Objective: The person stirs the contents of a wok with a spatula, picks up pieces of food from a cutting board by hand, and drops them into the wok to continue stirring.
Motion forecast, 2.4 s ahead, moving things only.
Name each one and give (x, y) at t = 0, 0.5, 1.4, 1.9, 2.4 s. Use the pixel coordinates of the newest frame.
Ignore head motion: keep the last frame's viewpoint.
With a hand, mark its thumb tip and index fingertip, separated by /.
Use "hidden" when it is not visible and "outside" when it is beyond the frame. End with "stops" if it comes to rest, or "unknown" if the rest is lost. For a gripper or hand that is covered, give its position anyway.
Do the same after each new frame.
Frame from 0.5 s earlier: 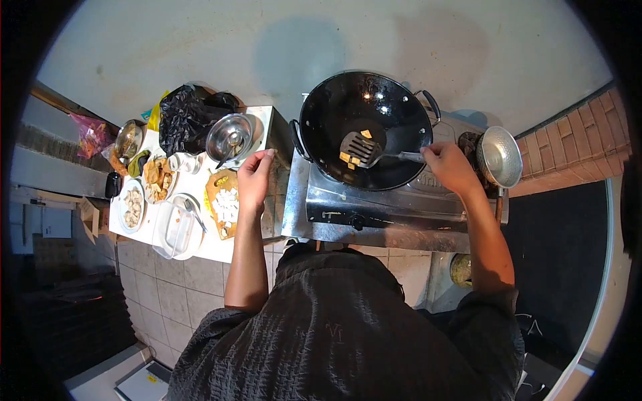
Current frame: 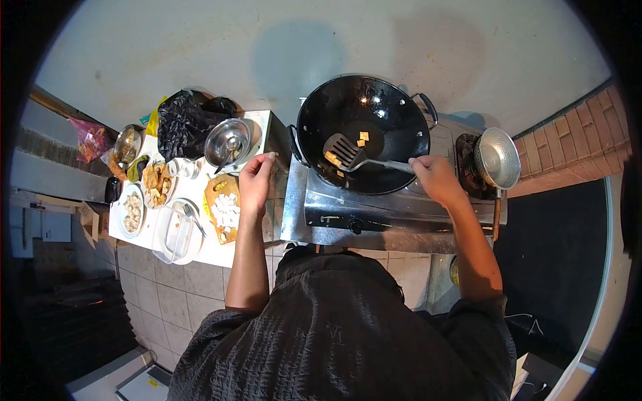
slotted metal spatula: (369, 161) (374, 152) (411, 104) (415, 104) (421, 103)
clump of fried tofu pieces: (332, 158) (337, 149) (370, 85) (378, 88) (383, 87)
right hand: (414, 160)/(416, 172) (423, 151)/(419, 165) (468, 132)/(456, 140) (472, 137)/(459, 142) (474, 140)/(459, 144)

